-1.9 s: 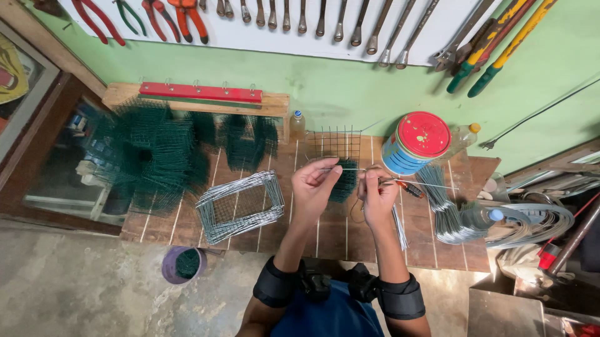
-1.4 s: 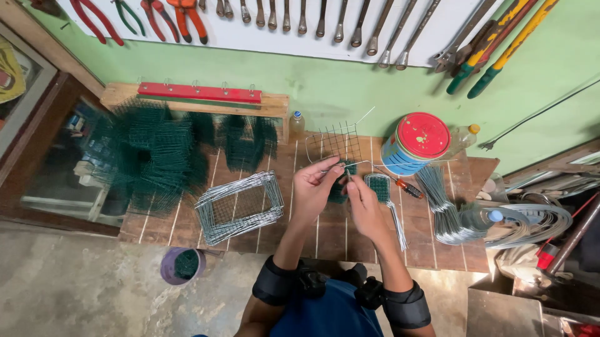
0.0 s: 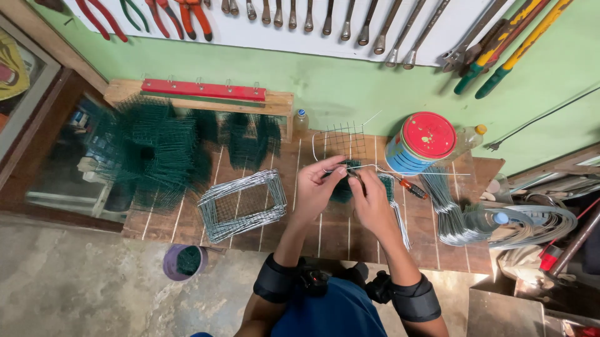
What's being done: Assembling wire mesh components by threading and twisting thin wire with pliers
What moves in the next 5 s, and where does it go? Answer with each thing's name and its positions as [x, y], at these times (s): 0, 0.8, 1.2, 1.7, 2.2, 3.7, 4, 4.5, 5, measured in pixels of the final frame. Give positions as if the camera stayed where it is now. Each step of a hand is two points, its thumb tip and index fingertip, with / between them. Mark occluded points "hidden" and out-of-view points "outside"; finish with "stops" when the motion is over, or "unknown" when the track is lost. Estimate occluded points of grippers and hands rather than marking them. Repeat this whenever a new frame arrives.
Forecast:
wire mesh panel with bent wire frame: [341, 148] [348, 152] [350, 157] [347, 152] [351, 158] [378, 177] [375, 163] [386, 159] [384, 163]
small red-handled pliers: [356, 177] [360, 177] [349, 187] [362, 178] [373, 175] [412, 168] [412, 168] [434, 169] [430, 170]
left hand: [343, 171]/[345, 156] [345, 175]/[349, 161] [344, 171]/[347, 161] [344, 175]/[347, 160] [345, 181]/[351, 169] [369, 180]/[374, 167] [376, 173]/[372, 155] [389, 182]/[383, 156] [391, 191]/[381, 159]
right hand: [351, 179]/[353, 178] [354, 179]/[358, 176] [354, 180]/[350, 196] [356, 185]/[363, 180] [357, 190]/[370, 179] [392, 168]/[401, 173] [398, 167]/[396, 169] [426, 162]/[413, 173] [422, 164]/[410, 170]

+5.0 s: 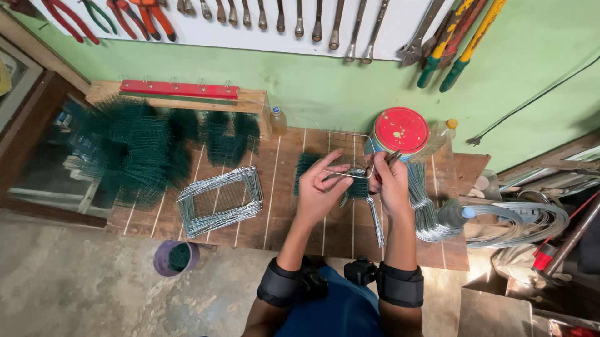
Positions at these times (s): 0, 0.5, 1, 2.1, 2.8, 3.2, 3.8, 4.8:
wire mesh panel with bent wire frame: [342, 154] [348, 178] [338, 188] [331, 181] [338, 170] [341, 171] [347, 154] [350, 142]
small red-handled pliers: [388, 161] [386, 160] [379, 158] [371, 161] [377, 162] [377, 163] [393, 165] [391, 165]
left hand: [348, 181]/[339, 151] [333, 179]/[340, 160] [325, 178]/[319, 147] [320, 160]/[322, 160] [320, 159]/[329, 149] [325, 157]/[334, 147] [333, 165]/[325, 136] [338, 168]/[317, 133]
right hand: [380, 155]/[369, 162] [375, 156]/[365, 152] [366, 154]/[359, 163] [356, 157]/[357, 171] [364, 157]/[365, 173] [361, 159]/[363, 174] [390, 147]/[386, 166] [391, 148]/[382, 166]

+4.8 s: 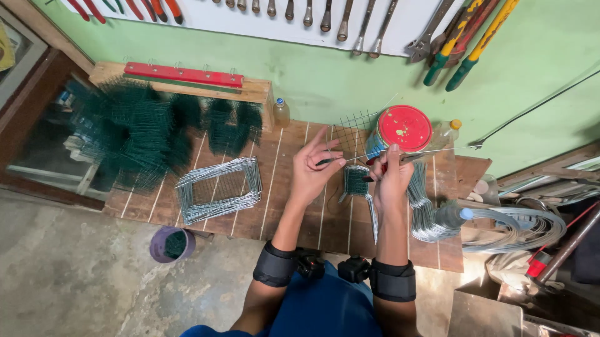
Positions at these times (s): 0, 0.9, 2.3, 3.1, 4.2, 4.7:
wire mesh panel with bent wire frame: [356, 137] [349, 132] [353, 129] [341, 128] [351, 142] [346, 149]
small red-handled pliers: [396, 162] [403, 162] [401, 159] [382, 161] [379, 161] [385, 159]
left hand: [342, 162]/[324, 126] [333, 158]/[318, 127] [335, 155]/[324, 126] [343, 155]/[338, 133] [330, 157]/[328, 144] [330, 165]/[328, 152]
right hand: [397, 145]/[386, 162] [403, 146]/[394, 162] [393, 148]/[383, 153] [377, 150]/[369, 157] [370, 153]/[364, 159] [384, 145]/[375, 151]

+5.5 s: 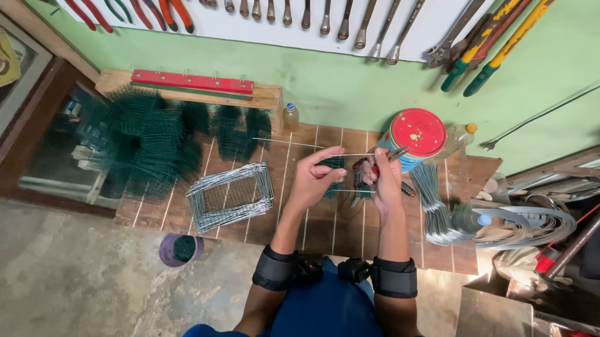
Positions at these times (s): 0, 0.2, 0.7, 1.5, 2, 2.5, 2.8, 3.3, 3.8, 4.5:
wire mesh panel with bent wire frame: [351, 170] [349, 170] [345, 168] [344, 155] [344, 153] [340, 157] [340, 156] [330, 140] [313, 132] [321, 135]
small red-handled pliers: [386, 161] [385, 164] [380, 163] [380, 167] [376, 169] [374, 175] [376, 171] [357, 172] [326, 164] [327, 165]
left hand: [341, 172]/[340, 149] [338, 169]/[335, 144] [333, 166]/[331, 139] [326, 168]/[322, 134] [328, 177]/[331, 156] [330, 176]/[329, 162] [331, 175]/[329, 167] [319, 166]/[325, 151] [311, 157]/[314, 145] [318, 161]/[320, 148]
right hand: [378, 149]/[375, 158] [380, 149]/[376, 158] [382, 149]/[369, 154] [376, 155]/[371, 161] [372, 156]/[365, 162] [370, 161]/[366, 166] [371, 159]/[368, 164] [351, 160]/[349, 148] [325, 169]/[321, 168] [327, 166]/[328, 179]

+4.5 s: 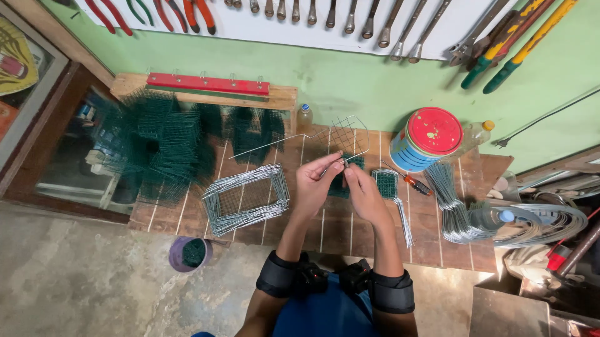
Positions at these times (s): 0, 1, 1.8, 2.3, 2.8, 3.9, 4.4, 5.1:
wire mesh panel with bent wire frame: [341, 139] [341, 142] [351, 155] [349, 144] [348, 140] [351, 144] [356, 154] [357, 163]
small red-handled pliers: [348, 169] [350, 170] [361, 176] [360, 172] [351, 169] [358, 175] [369, 179] [367, 181]
left hand: [339, 166]/[340, 153] [334, 165]/[335, 151] [332, 170]/[341, 160] [336, 167]/[339, 151] [335, 163]/[337, 151] [335, 169]/[338, 154] [336, 172]/[342, 160] [336, 177]/[344, 168]
right hand: [348, 171]/[348, 183] [343, 173]/[341, 167] [346, 180]/[347, 165] [348, 173]/[349, 168] [346, 170]/[342, 175] [344, 177]/[344, 165] [355, 180]/[360, 167] [348, 187]/[352, 171]

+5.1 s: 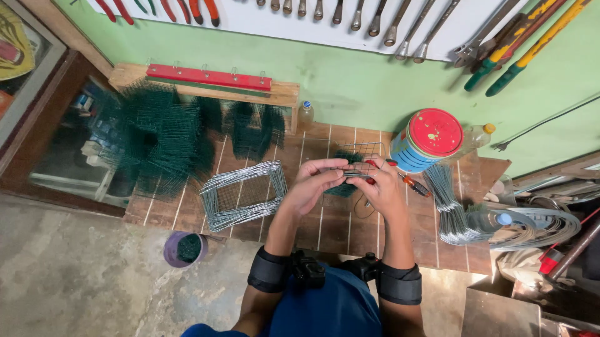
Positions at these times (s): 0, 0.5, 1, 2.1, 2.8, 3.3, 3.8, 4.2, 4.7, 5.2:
small red-handled pliers: [368, 176] [370, 180] [373, 186] [370, 184] [359, 184] [381, 176] stops
left hand: [338, 172]/[345, 163] [339, 175]/[347, 166] [343, 177]/[351, 167] [348, 179]/[355, 167] [346, 176]/[350, 160] [340, 182]/[347, 160] [341, 178]/[346, 158] [339, 167]/[342, 157] [338, 169]/[340, 158] [342, 172]/[344, 157]
right hand: [350, 182]/[354, 166] [355, 188]/[355, 170] [357, 191]/[355, 174] [357, 189]/[364, 179] [352, 184]/[353, 180] [369, 170]/[366, 180] stops

